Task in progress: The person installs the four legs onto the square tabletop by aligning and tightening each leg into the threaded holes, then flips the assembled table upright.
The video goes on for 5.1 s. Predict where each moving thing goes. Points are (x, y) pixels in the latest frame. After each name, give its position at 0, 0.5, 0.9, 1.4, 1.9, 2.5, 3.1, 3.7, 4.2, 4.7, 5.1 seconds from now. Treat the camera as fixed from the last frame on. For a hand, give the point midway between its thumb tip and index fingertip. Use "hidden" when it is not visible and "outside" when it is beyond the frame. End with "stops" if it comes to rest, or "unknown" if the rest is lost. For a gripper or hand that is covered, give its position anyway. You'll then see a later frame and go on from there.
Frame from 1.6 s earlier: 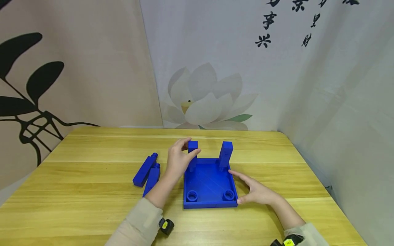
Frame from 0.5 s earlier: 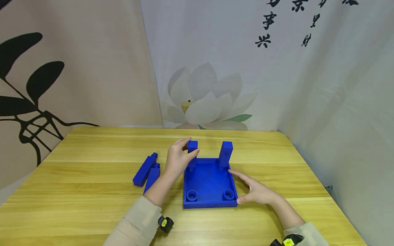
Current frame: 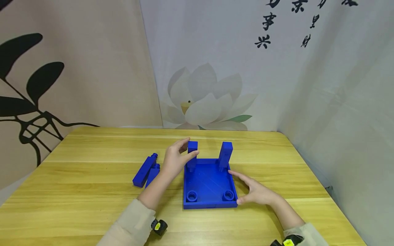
left hand: (191, 144) (184, 148) (174, 154) (160, 159) (144, 162) (136, 167) (138, 174) (138, 176) (136, 177) (134, 177) (131, 175)

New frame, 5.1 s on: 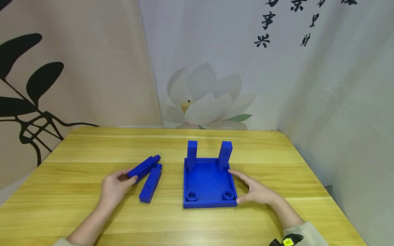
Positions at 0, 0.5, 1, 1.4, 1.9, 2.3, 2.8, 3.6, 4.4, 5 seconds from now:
blue square table leg: (143, 168) (138, 164) (142, 162) (148, 161) (157, 165) (164, 165) (175, 162) (194, 158) (210, 160) (222, 167)
left hand: (131, 174) (125, 168) (126, 162) (131, 163) (139, 165) (148, 161) (162, 154) (186, 148) (209, 150) (222, 154)

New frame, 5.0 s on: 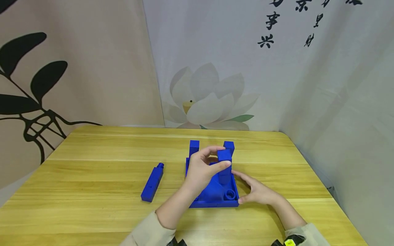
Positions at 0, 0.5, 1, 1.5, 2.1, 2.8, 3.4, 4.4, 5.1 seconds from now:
blue square table leg: (225, 167) (231, 174) (234, 179) (234, 181) (234, 184) stops
left hand: (224, 155) (232, 161) (235, 166) (235, 169) (237, 173) stops

